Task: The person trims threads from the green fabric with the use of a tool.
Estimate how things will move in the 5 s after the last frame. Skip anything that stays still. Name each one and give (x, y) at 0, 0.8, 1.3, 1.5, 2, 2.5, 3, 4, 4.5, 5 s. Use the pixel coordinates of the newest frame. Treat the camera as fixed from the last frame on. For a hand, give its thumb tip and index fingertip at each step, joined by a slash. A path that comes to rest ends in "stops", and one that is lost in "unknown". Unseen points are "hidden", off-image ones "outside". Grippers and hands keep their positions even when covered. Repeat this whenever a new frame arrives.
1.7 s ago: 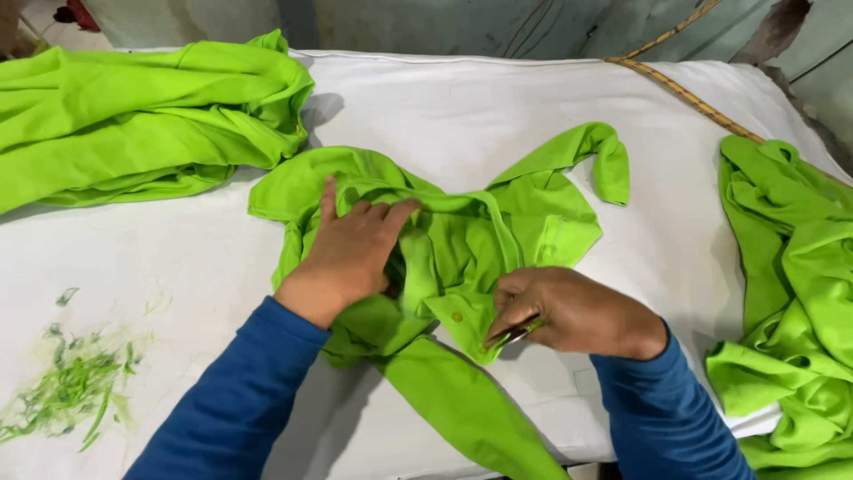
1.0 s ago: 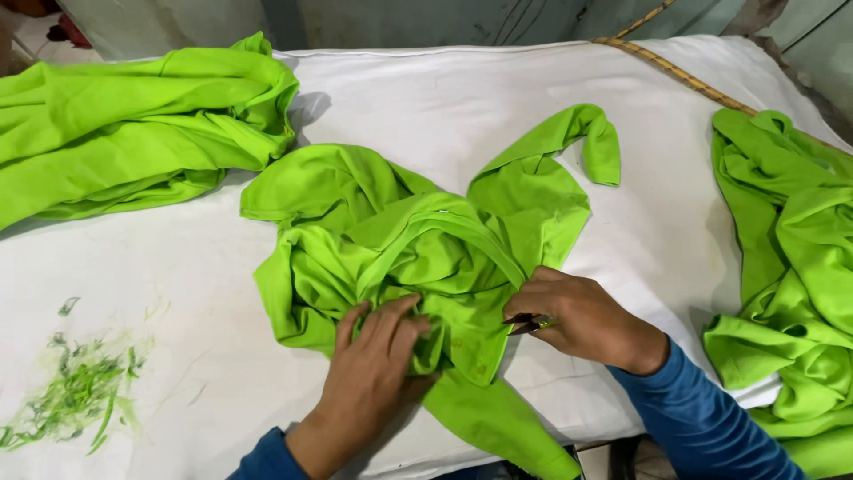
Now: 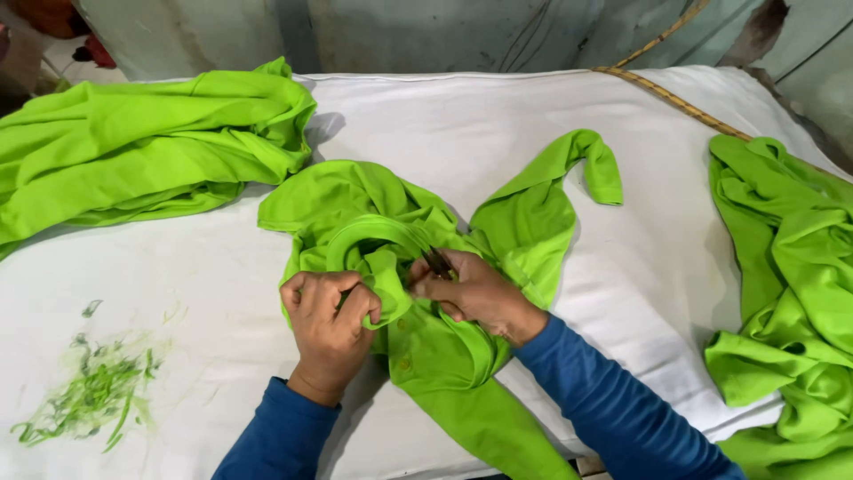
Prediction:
lime green polo shirt: (413, 267) (422, 245) (437, 235) (436, 236) (426, 232) (424, 231) (422, 232) (418, 238) (409, 241) (406, 242)
black thread snips: (439, 264) (465, 205) (481, 200) (475, 197) (475, 199) (481, 197) (466, 207) (445, 219) (468, 197) (457, 208)
left hand: (366, 281)/(367, 318) (371, 248)/(391, 244) (435, 220)/(419, 205) (437, 218)/(418, 193) (424, 209)/(408, 211) (400, 202)/(386, 232) (403, 218)/(394, 212) (418, 218)/(401, 206) (373, 223)/(367, 240) (357, 216)/(358, 209)
right hand: (415, 288)/(411, 273) (442, 209)/(441, 204) (448, 202)/(451, 207) (446, 195)/(446, 203) (444, 195)/(445, 202) (447, 192)/(448, 196) (448, 217)/(457, 177) (428, 219)/(430, 205) (438, 198)/(440, 194) (441, 206)/(441, 181)

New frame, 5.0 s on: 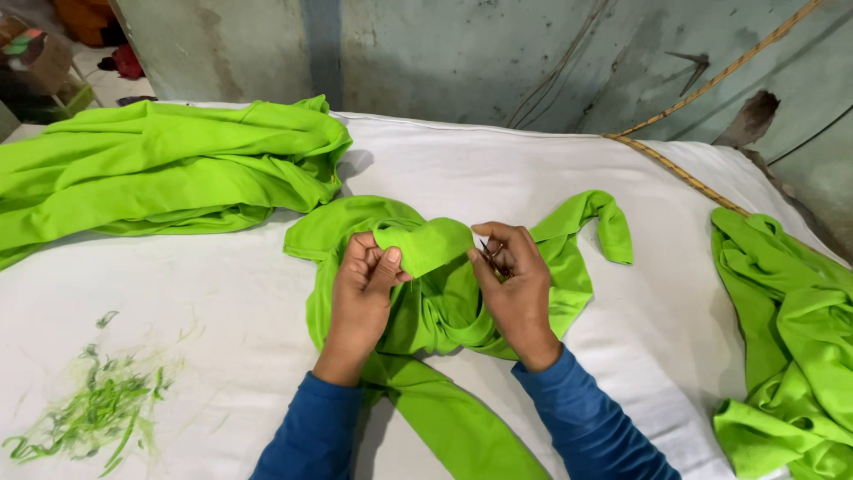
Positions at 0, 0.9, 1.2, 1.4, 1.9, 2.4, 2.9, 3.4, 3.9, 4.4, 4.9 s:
lime green polo shirt: (433, 283) (436, 279) (425, 288) (423, 291) (420, 288) (418, 290) (415, 290) (416, 291) (423, 289) (413, 289) (403, 293)
black thread snips: (492, 256) (457, 259) (445, 268) (441, 270) (439, 268) (436, 273) (433, 269) (437, 271) (454, 268) (460, 279) (462, 282)
left hand: (389, 253)/(390, 246) (418, 263)/(422, 241) (418, 270)/(419, 250) (411, 273)/(415, 260) (402, 264)/(404, 261) (399, 264)/(401, 256) (393, 266)/(385, 252) (394, 265)/(384, 253) (415, 270)/(417, 247) (365, 256)/(371, 255) (70, 405)/(3, 381)
right hand: (476, 252)/(479, 229) (436, 252)/(434, 258) (425, 263)/(424, 264) (425, 264)/(427, 263) (435, 278)/(436, 257) (433, 277)/(431, 263) (427, 269)/(423, 257) (426, 270)/(424, 258) (435, 264)/(430, 255) (438, 267)/(440, 270) (438, 264)/(433, 264)

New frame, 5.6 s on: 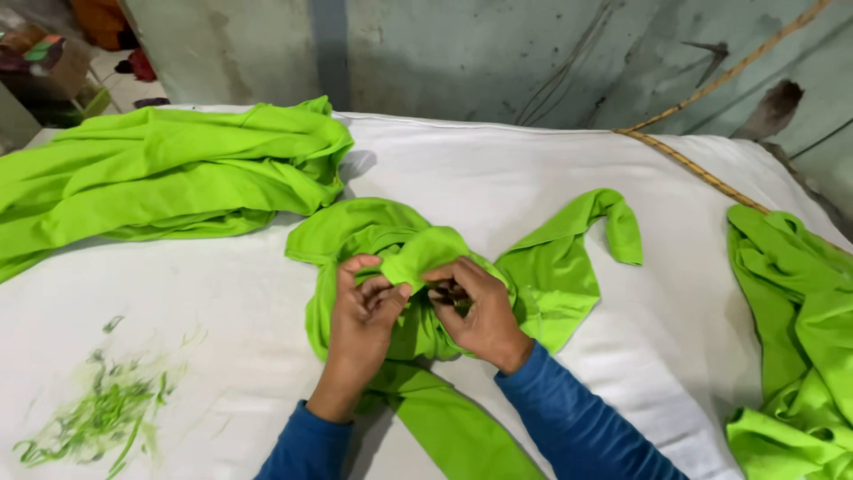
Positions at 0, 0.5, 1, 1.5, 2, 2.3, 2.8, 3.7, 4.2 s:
lime green polo shirt: (420, 287) (413, 293) (409, 295) (403, 294) (406, 291) (415, 294) (415, 290) (424, 289) (423, 289)
black thread snips: (448, 292) (435, 289) (431, 292) (470, 279) (460, 282) (480, 280) (465, 286) (469, 267) (459, 290)
left hand: (403, 288)/(377, 264) (392, 292)/(370, 267) (396, 293)/(374, 269) (313, 232)/(300, 214) (379, 289)/(377, 281) (398, 278)/(406, 277) (398, 287)/(410, 281) (411, 278)/(408, 275) (414, 284)/(422, 276)
right hand: (433, 293)/(424, 274) (423, 290)/(425, 274) (420, 290)/(422, 284) (446, 279)/(454, 255) (434, 284)/(443, 264) (450, 278)/(440, 271) (428, 296)/(435, 259) (433, 281)/(436, 278) (431, 284)/(430, 284)

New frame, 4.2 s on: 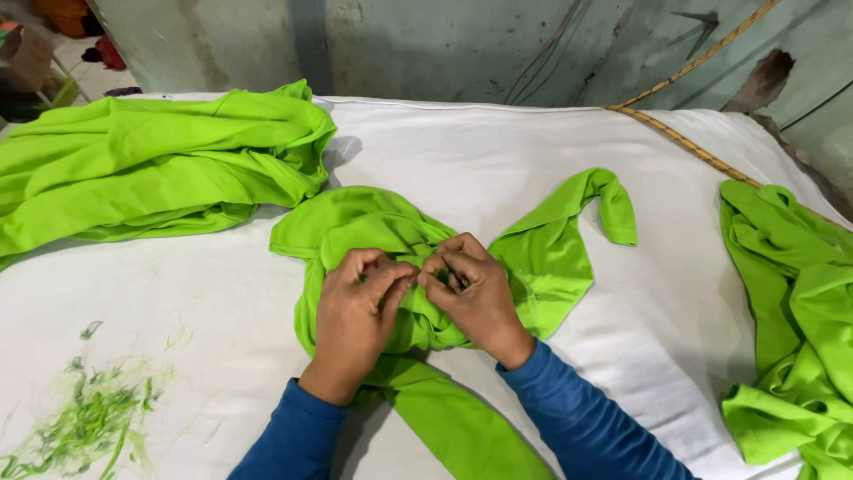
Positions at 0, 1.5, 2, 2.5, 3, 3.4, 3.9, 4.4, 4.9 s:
lime green polo shirt: (416, 280) (401, 295) (409, 278) (428, 275) (420, 281) (418, 279) (406, 280) (393, 289) (406, 282)
black thread snips: (453, 279) (458, 264) (464, 252) (469, 245) (452, 256) (450, 259) (452, 253) (448, 259) (454, 263)
left hand: (407, 275)/(414, 267) (124, 402)/(18, 365) (410, 301)/(393, 266) (407, 274)/(389, 256) (413, 274)/(412, 272) (392, 270)/(396, 273) (194, 323)/(210, 330) outside (410, 298)/(390, 276)
right hand: (425, 274)/(423, 274) (436, 284)/(436, 247) (436, 260)/(433, 246) (446, 243)/(440, 251) (435, 262)/(430, 266) (432, 266)/(428, 273) (430, 259)/(446, 279) (425, 265)/(424, 271) (434, 270)/(441, 282)

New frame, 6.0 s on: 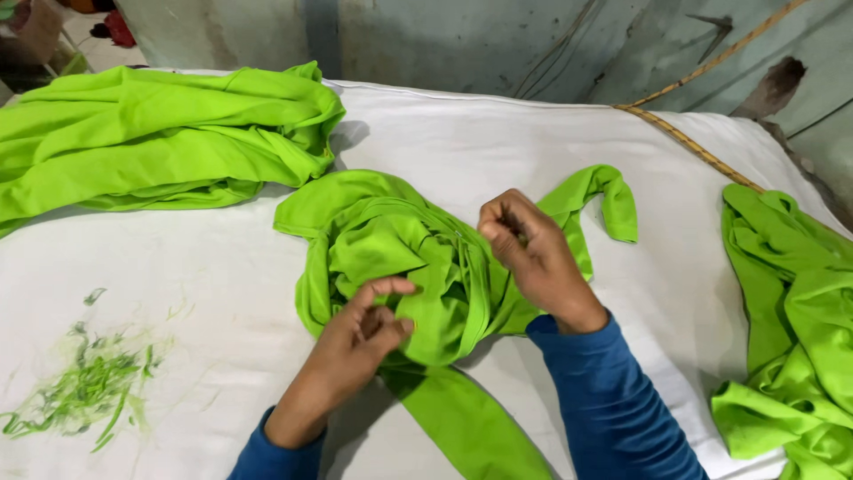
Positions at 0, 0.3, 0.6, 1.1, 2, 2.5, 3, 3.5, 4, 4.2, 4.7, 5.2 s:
lime green polo shirt: (420, 273) (429, 290) (423, 295) (437, 296) (430, 288) (421, 283) (412, 283) (419, 277) (417, 274) (417, 271) (406, 272) (407, 272)
black thread snips: (514, 233) (599, 234) (606, 257) (606, 258) (504, 306) (467, 355) (488, 358) (452, 349) (440, 270) stops
left hand: (411, 324)/(415, 289) (400, 405)/(414, 387) (398, 408)/(409, 390) (407, 244)/(412, 200) (357, 221)/(359, 202) (303, 270)/(293, 216) (399, 292)/(378, 322) (392, 287)/(364, 313) (382, 286)/(359, 260) (382, 286)/(350, 260) (379, 287)/(349, 259) (383, 293)/(342, 274)
right hand: (486, 223)/(487, 239) (577, 226)/(563, 246) (579, 261)/(565, 260) (582, 262)/(569, 239) (473, 307)/(476, 304) (455, 348)/(447, 330) (464, 345)/(464, 338) (430, 352)/(421, 345) (403, 287)/(403, 279) (412, 278)/(410, 278) (418, 281)/(413, 276) (407, 287)/(408, 295)

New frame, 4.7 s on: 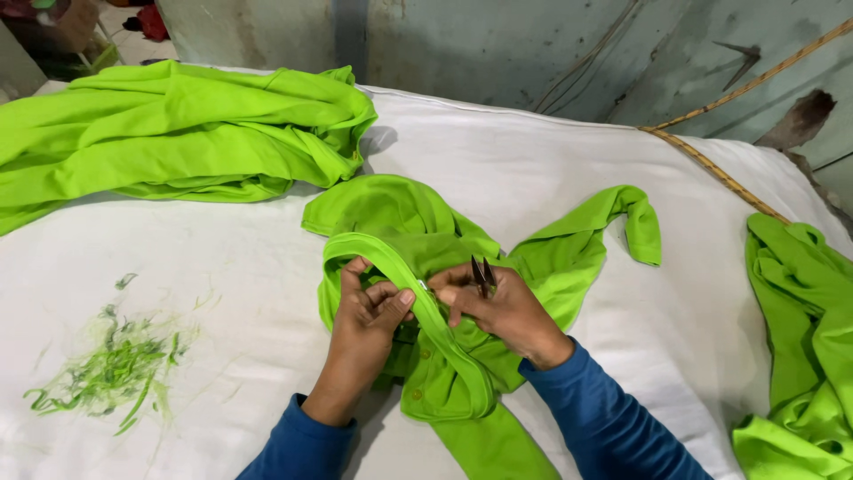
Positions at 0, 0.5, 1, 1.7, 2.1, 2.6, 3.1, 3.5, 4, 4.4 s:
lime green polo shirt: (433, 280) (436, 281) (437, 274) (430, 282) (430, 276) (428, 282) (428, 277) (426, 282) (424, 298) (421, 287)
black thread snips: (481, 276) (476, 280) (459, 314) (452, 294) (424, 332) (436, 299) (404, 302) (420, 307) (490, 278) (426, 305)
left hand: (407, 293)/(377, 263) (414, 299)/(377, 277) (428, 313)/(421, 292) (399, 308)/(411, 301) (380, 309)/(400, 304) (383, 291)/(392, 295) (382, 292)/(391, 295) (351, 305)/(353, 309) (59, 369)/(66, 378) (322, 313)/(317, 293)
right hand: (449, 290)/(443, 285) (438, 296)/(437, 303) (435, 309)/(431, 309) (433, 307)/(434, 276) (420, 337)/(399, 310) (428, 312)/(424, 284) (405, 308)/(410, 305) (419, 313)/(421, 307) (470, 294)/(472, 259) (404, 304)/(414, 268)

